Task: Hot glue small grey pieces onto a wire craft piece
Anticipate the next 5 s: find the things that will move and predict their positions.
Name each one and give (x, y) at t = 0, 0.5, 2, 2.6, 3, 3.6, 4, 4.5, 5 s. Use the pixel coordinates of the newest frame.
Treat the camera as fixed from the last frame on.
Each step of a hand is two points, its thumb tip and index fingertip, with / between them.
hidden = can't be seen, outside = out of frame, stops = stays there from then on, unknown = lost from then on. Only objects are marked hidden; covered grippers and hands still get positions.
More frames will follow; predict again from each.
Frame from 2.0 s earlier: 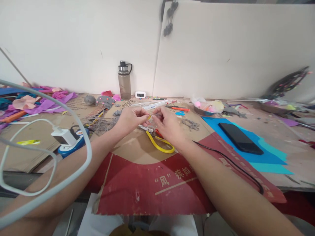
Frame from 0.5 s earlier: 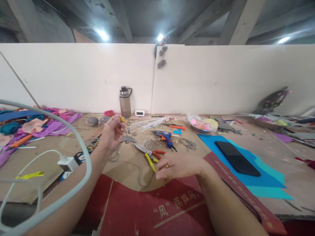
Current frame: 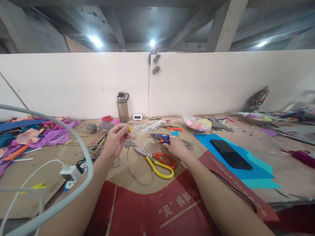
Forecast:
blue hot glue gun: (164, 138) (164, 136) (155, 131) (154, 133) stops
yellow-tipped wire craft piece with grey string: (129, 129) (120, 123) (133, 131) stops
left hand: (128, 127)/(127, 128) (119, 122)/(119, 123) (133, 129)/(133, 131) stops
right hand: (165, 142)/(169, 140) (166, 141)/(167, 139) (156, 141)/(155, 135) (155, 143)/(154, 138) stops

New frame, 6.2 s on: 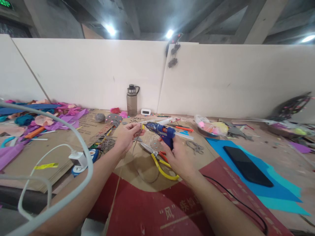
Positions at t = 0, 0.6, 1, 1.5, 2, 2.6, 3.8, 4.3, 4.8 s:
blue hot glue gun: (162, 130) (163, 131) (162, 131) (171, 129) (168, 129) (164, 129) stops
right hand: (163, 141)/(162, 136) (162, 142)/(161, 136) (162, 142)/(162, 136) (169, 135)/(169, 134) unknown

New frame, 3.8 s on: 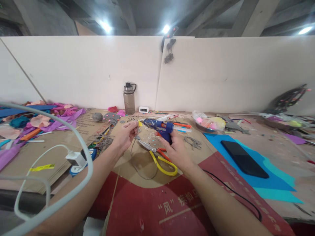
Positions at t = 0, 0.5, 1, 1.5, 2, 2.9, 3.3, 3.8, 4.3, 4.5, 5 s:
blue hot glue gun: (161, 127) (160, 127) (162, 126) (161, 126) (162, 126) (161, 126) (167, 130) (178, 142) stops
yellow-tipped wire craft piece with grey string: (139, 124) (138, 123) (138, 122) (140, 124) (141, 126) (137, 122) (142, 126) (146, 131) (147, 129) stops
left hand: (138, 122)/(137, 126) (136, 121)/(135, 125) (136, 121)/(135, 124) (139, 123)/(137, 126) (140, 124)/(138, 128) (135, 121)/(134, 124) (143, 127)/(143, 127) (146, 133)/(147, 130) (148, 128)/(146, 129) (149, 129)/(148, 127) (150, 129)/(149, 130)
right hand: (161, 137)/(160, 130) (161, 137)/(159, 129) (162, 137)/(160, 130) (162, 136)/(160, 130) (162, 136)/(160, 130) (162, 137)/(160, 131) (166, 135)/(167, 134) (148, 134)/(154, 130) (152, 130)/(151, 130) (153, 129)/(151, 131) (153, 129)/(153, 135)

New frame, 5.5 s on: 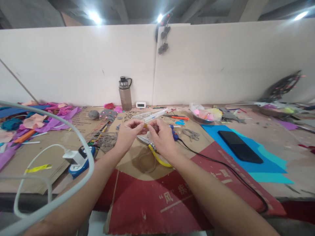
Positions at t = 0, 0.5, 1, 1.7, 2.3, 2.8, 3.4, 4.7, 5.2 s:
blue hot glue gun: (175, 134) (175, 134) (175, 134) (175, 134) (175, 134) (175, 134) (175, 134) (166, 130) (168, 121)
yellow-tipped wire craft piece with grey string: (145, 125) (146, 126) (146, 127) (148, 130) (146, 130) (146, 129) (147, 128) (130, 114) (132, 115)
left hand: (145, 123)/(144, 125) (146, 124)/(145, 125) (146, 125)/(145, 126) (144, 125)/(149, 126) (146, 127)/(146, 130) (147, 126)/(146, 129) (148, 126)/(148, 129) (128, 112)/(128, 113) (130, 114)/(130, 115)
right hand: (149, 126)/(149, 127) (150, 126)/(151, 131) (150, 126)/(152, 129) (152, 127)/(152, 129) (150, 129)/(149, 130) (150, 128)/(150, 131) (150, 128)/(150, 130) (170, 123)/(170, 127) (168, 127)/(170, 123)

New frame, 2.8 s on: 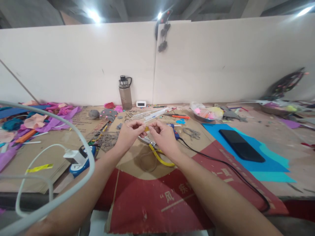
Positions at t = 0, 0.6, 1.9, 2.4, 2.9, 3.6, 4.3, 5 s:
blue hot glue gun: (176, 133) (176, 133) (167, 129) (168, 120) (157, 111) (152, 117) stops
yellow-tipped wire craft piece with grey string: (147, 128) (147, 127) (130, 113) (133, 114) (133, 114) (131, 114) stops
left hand: (147, 125)/(147, 128) (149, 126)/(148, 128) (128, 111)/(128, 112) (130, 113)/(130, 115) (130, 113)/(130, 115) (129, 112)/(129, 113) stops
right hand: (150, 127)/(150, 130) (150, 128)/(150, 130) (170, 122)/(170, 126) (168, 126)/(171, 122) (157, 123)/(155, 117) (154, 127)/(151, 124) stops

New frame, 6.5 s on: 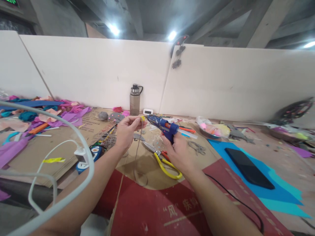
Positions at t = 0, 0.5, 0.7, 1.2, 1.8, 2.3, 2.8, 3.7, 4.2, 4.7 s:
blue hot glue gun: (164, 125) (165, 125) (165, 126) (163, 126) (162, 127) (168, 124) (170, 135) (183, 148) hidden hidden
yellow-tipped wire craft piece with grey string: (143, 118) (143, 118) (143, 118) (143, 119) (143, 119) (143, 119) (146, 120) (154, 128) stops
left hand: (141, 118)/(140, 119) (141, 118)/(140, 119) (141, 118)/(140, 119) (141, 118)/(141, 119) (141, 118)/(141, 119) (141, 118)/(140, 119) (144, 120)/(143, 120) (153, 126)/(151, 127) stops
right hand: (164, 135)/(162, 132) (164, 135)/(162, 131) (164, 135)/(162, 131) (163, 136)/(161, 132) (162, 137)/(160, 130) (166, 134)/(165, 130) (171, 138)/(174, 139) (161, 128)/(159, 131) (162, 127)/(160, 132) (161, 127)/(159, 130)

